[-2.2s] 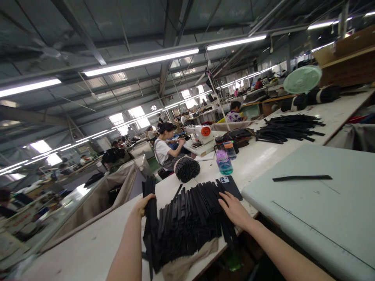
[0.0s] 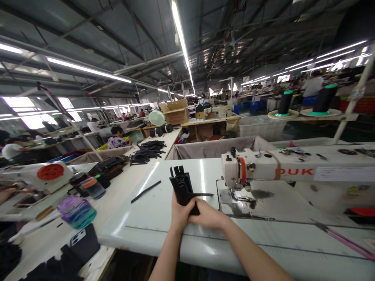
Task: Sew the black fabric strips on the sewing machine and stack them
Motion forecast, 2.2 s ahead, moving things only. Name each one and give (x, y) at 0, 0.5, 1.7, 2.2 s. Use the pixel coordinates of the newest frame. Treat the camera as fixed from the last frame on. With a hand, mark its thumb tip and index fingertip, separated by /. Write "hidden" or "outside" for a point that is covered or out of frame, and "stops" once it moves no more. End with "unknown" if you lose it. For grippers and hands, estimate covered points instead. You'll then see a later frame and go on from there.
bundle of black fabric strips: (184, 191) (182, 194) (276, 204) (294, 210)
left hand: (194, 198)/(185, 189) (196, 198)/(186, 193) (278, 197)/(257, 184) (288, 205)/(274, 188)
right hand: (187, 222)/(184, 207) (198, 196)/(198, 190) (275, 205)/(274, 196) (333, 236)/(320, 222)

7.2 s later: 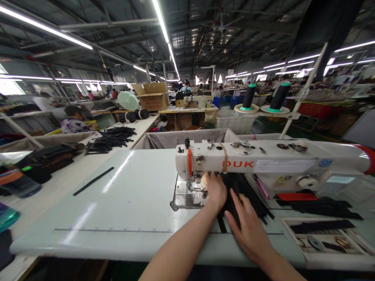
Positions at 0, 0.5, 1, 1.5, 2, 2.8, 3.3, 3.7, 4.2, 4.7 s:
black fabric strip: hidden hidden hidden hidden (194, 224) (187, 206) stops
right hand: (228, 212)/(232, 190) (216, 219)/(219, 194) (227, 203)/(229, 184) (246, 221)/(241, 200) unknown

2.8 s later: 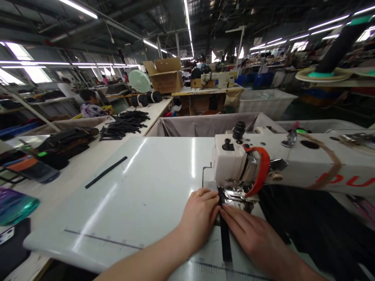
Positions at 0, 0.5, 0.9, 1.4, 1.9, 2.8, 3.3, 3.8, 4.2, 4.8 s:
black fabric strip: (224, 226) (225, 223) (226, 226) (226, 225) (226, 222) (225, 204) (224, 201) (224, 198) (219, 193) (224, 237)
left hand: (219, 205)/(224, 205) (221, 203)/(225, 203) (222, 205)/(226, 201) (221, 205)/(225, 202) (220, 203)/(224, 204) (221, 204)/(226, 207) (221, 202)/(226, 203) (223, 200)/(224, 204) (215, 182)/(219, 186) (223, 209)/(226, 208)
right hand: (238, 223)/(220, 211) (237, 225)/(220, 214) (241, 230)/(222, 218) (241, 229)/(222, 217) (242, 226)/(223, 215) (232, 210)/(225, 202) (231, 210)/(223, 198) (231, 210)/(224, 200) (236, 212)/(226, 203) (230, 241)/(221, 219)

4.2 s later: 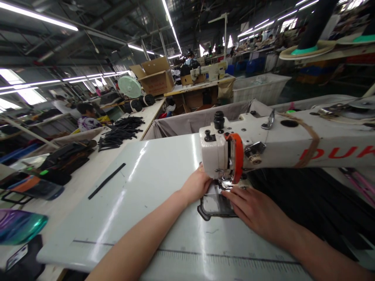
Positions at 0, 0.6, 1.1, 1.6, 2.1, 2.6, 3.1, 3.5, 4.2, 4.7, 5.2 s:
black fabric strip: (216, 185) (223, 226) (224, 226) (224, 225) (224, 210) (219, 194) (218, 191) (218, 189) (219, 191) (202, 175) (168, 186)
black fabric strip: hidden hidden hidden hidden hidden hidden hidden hidden hidden (263, 205) (224, 227)
left hand: (211, 175)/(216, 179) (220, 200)/(223, 199) (221, 202)/(224, 202) (221, 201)/(224, 198) (219, 196)/(224, 194) (221, 199)/(222, 193) (220, 198)/(222, 200) (220, 194)/(221, 197) (219, 195)/(221, 201) (211, 195)/(207, 178) (219, 210)/(220, 200)
right hand: (234, 201)/(223, 194) (229, 230)/(219, 210) (232, 230)/(222, 210) (233, 228)/(222, 208) (236, 226)/(227, 223) (232, 214)/(223, 207) (231, 208)/(222, 199) (229, 206)/(221, 196) (233, 202)/(226, 196) (256, 187)/(245, 180) (233, 216)/(220, 216)

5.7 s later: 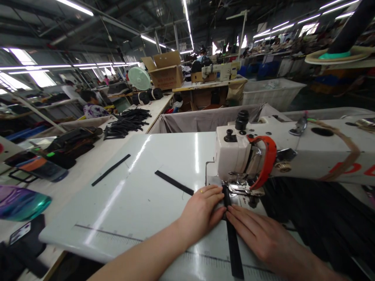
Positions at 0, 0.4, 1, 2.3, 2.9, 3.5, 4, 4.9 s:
black fabric strip: (231, 232) (232, 232) (233, 231) (228, 197) (227, 195) (226, 193) (225, 189) (230, 221)
left hand: (225, 207)/(229, 197) (226, 207)/(231, 200) (225, 204)/(230, 197) (226, 201)/(232, 197) (223, 200)/(230, 192) (217, 197)/(225, 187) (215, 178)/(220, 180) (226, 200)/(229, 193)
right hand: (248, 227)/(227, 215) (247, 227)/(226, 216) (248, 224)/(227, 214) (241, 211)/(228, 201) (241, 210)/(229, 198) (241, 210)/(229, 197) (241, 211)/(228, 201) (238, 218)/(226, 203)

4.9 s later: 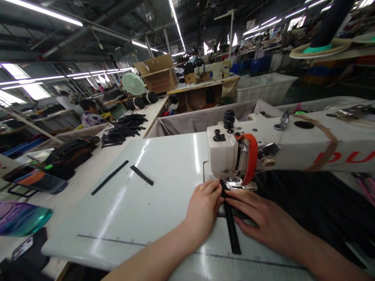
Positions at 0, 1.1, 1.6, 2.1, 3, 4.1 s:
black fabric strip: (229, 218) (228, 208) (226, 196) (226, 193) (226, 191) (205, 159)
left hand: (224, 198)/(227, 191) (222, 196)/(227, 190) (222, 196)/(227, 190) (222, 197)/(228, 191) (223, 198)/(226, 187) (205, 162)/(206, 164)
right hand: (237, 214)/(225, 201) (238, 214)/(226, 206) (238, 210)/(227, 204) (234, 205)/(226, 191) (236, 205)/(225, 193) (241, 206)/(229, 200)

